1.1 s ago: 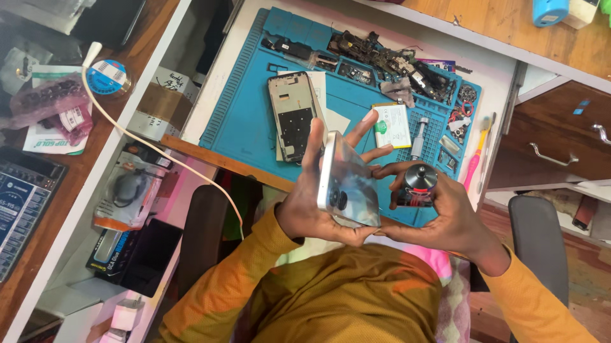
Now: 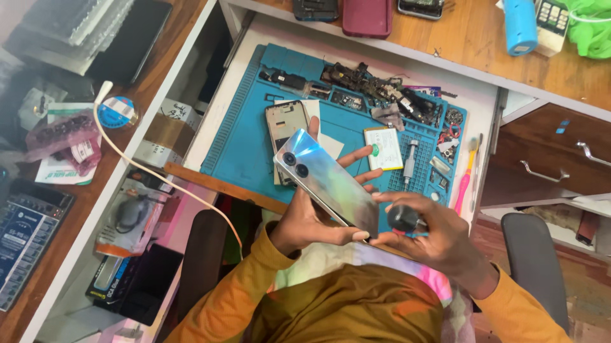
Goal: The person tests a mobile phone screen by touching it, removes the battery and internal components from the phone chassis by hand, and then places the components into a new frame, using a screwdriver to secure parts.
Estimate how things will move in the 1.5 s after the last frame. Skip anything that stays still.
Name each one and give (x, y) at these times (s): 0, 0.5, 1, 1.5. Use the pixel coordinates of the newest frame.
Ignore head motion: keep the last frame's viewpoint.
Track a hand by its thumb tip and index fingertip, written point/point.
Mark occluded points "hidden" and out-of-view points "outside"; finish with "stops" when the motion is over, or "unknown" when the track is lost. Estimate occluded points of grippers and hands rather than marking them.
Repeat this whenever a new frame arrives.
small black and red bottle: (405, 220) (395, 228) (397, 232) (408, 197)
left hand: (361, 237)/(311, 121) (357, 234)/(318, 125) (349, 238)/(342, 136) (346, 239)/(356, 145)
right hand: (374, 242)/(394, 204) (376, 233)/(387, 209) (373, 238)/(386, 210) (390, 210)/(396, 190)

